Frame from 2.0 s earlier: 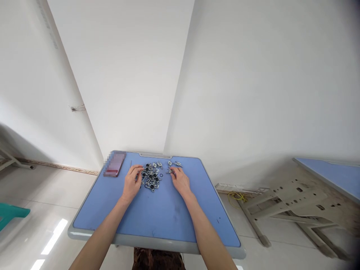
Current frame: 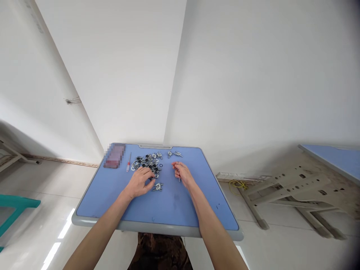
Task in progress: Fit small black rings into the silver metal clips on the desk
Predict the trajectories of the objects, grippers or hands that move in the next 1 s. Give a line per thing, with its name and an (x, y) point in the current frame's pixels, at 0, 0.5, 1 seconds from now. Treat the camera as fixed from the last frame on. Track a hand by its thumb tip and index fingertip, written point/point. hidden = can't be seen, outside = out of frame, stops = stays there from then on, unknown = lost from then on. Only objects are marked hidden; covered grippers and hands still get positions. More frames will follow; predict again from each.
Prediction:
thin needle tool with red handle: (177, 171) (167, 168) (167, 175)
left hand: (154, 180)/(155, 179) (162, 190)/(159, 185) (160, 188)/(159, 181)

